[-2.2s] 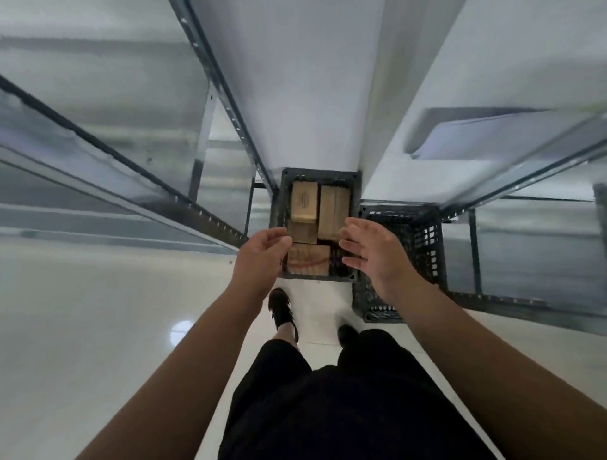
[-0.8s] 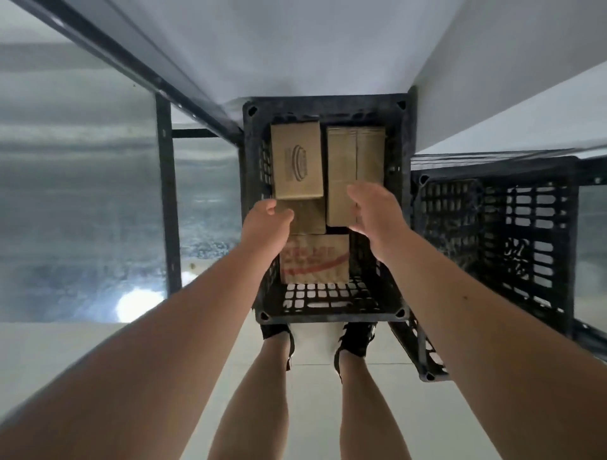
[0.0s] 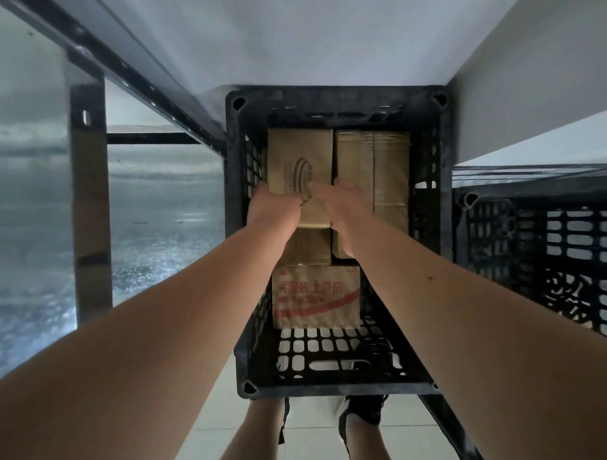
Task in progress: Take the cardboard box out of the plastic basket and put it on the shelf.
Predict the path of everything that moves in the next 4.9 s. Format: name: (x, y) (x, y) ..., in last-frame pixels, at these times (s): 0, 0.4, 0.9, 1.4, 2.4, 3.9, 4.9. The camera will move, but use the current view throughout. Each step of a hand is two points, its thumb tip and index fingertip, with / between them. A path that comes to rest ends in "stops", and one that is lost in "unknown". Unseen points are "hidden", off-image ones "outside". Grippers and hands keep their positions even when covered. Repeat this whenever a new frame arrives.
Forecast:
small cardboard box with black oval logo: (300, 176) (325, 205) hidden hidden hidden hidden hidden
left hand: (298, 193)/(287, 184) (303, 237)/(264, 218) unknown
right hand: (307, 187)/(335, 180) (339, 222)/(363, 204) unknown

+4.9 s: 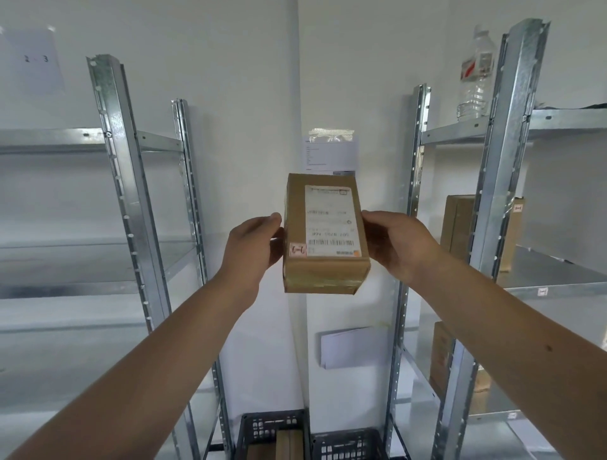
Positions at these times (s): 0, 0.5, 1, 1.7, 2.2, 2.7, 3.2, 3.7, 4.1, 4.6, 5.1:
small cardboard box with black oval logo: (325, 232) (318, 228) (310, 226) (304, 225) (312, 229) (323, 240) (392, 239) outside outside outside outside
left hand: (276, 217)/(286, 228) (277, 230)/(286, 222) (272, 214)/(262, 200) (269, 224)/(249, 216) (275, 230)/(268, 217) (282, 217)/(284, 223) (353, 216)/(365, 220) outside outside outside outside
right hand: (363, 218)/(352, 222) (357, 221)/(348, 213) (332, 258)/(343, 221) (327, 242)/(338, 224) (337, 239)/(354, 214) (335, 228)/(344, 214) (414, 235)/(425, 208) outside outside outside outside

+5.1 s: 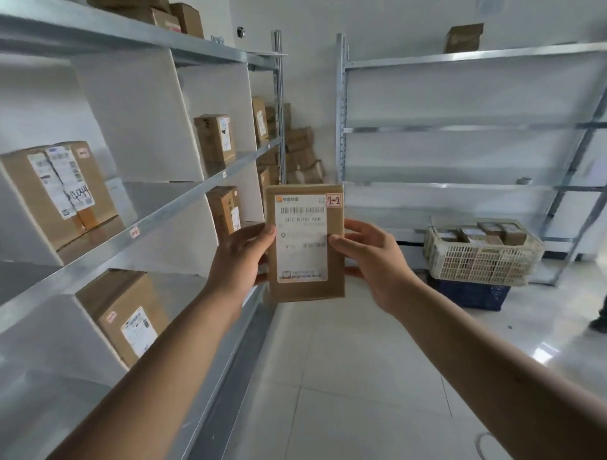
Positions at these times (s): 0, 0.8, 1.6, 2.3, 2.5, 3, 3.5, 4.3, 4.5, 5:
small cardboard box with black oval logo: (305, 243) (298, 242) (252, 264) (227, 273) (221, 279) (204, 287) (187, 283) (165, 280) stops
left hand: (267, 224)/(278, 231) (281, 230)/(283, 233) (253, 260)/(236, 261) (246, 277)/(219, 276) (239, 285)/(211, 282) (218, 304)/(193, 299) (201, 300)/(174, 293) (178, 295)/(152, 289) (179, 292)/(146, 289) (240, 303)/(222, 306)
right hand: (330, 239)/(333, 224) (316, 232)/(313, 226) (261, 257)/(252, 248) (243, 268)/(231, 259) (238, 273)/(225, 265) (221, 287)/(212, 275) (202, 282)/(197, 272) (181, 280)/(176, 271) (185, 277)/(179, 266) (236, 290)/(228, 290)

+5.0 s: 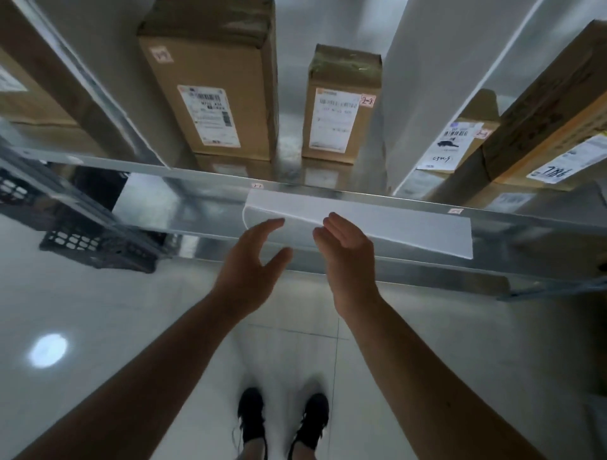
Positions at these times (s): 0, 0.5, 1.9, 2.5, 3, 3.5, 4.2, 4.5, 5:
left hand: (288, 248)/(280, 218) (62, 355)/(46, 316) outside outside outside outside outside (2, 182)/(10, 183) (34, 202)/(36, 200)
right hand: (313, 232)/(324, 215) (93, 328)/(103, 296) outside outside outside outside outside/(8, 162) (25, 184)/(45, 185) (56, 202)/(67, 202)

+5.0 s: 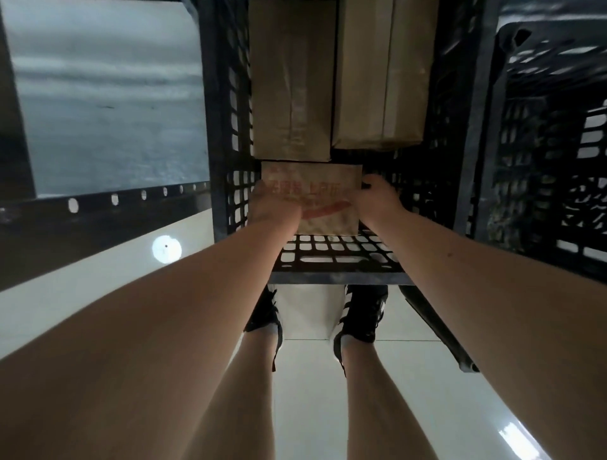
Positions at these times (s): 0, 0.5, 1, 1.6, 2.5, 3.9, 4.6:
left hand: (289, 204)/(282, 193) (294, 190)/(274, 177) (296, 181)/(293, 175) unknown
right hand: (339, 193)/(350, 184) (328, 193)/(350, 182) (347, 193)/(364, 175) unknown

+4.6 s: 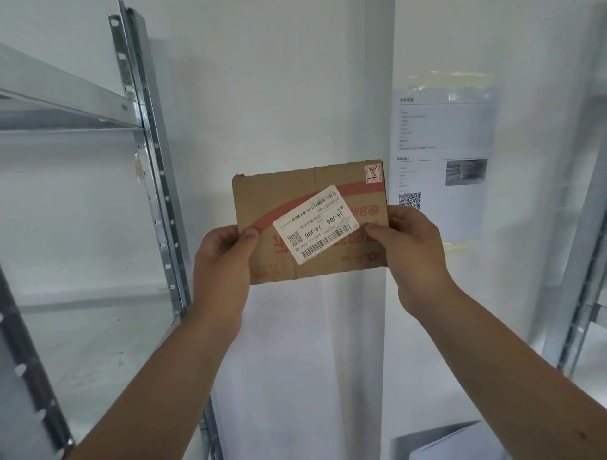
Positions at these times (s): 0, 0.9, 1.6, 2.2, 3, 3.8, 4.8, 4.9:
flat cardboard box with red print: (311, 223) (320, 215) (359, 278) outside hidden hidden outside outside
left hand: (253, 230)/(251, 230) (281, 244)/(259, 244) (322, 291)/(308, 252) (580, 416)/(548, 353) unknown
right hand: (369, 228)/(369, 211) (333, 238)/(365, 190) (386, 293)/(387, 257) outside unknown

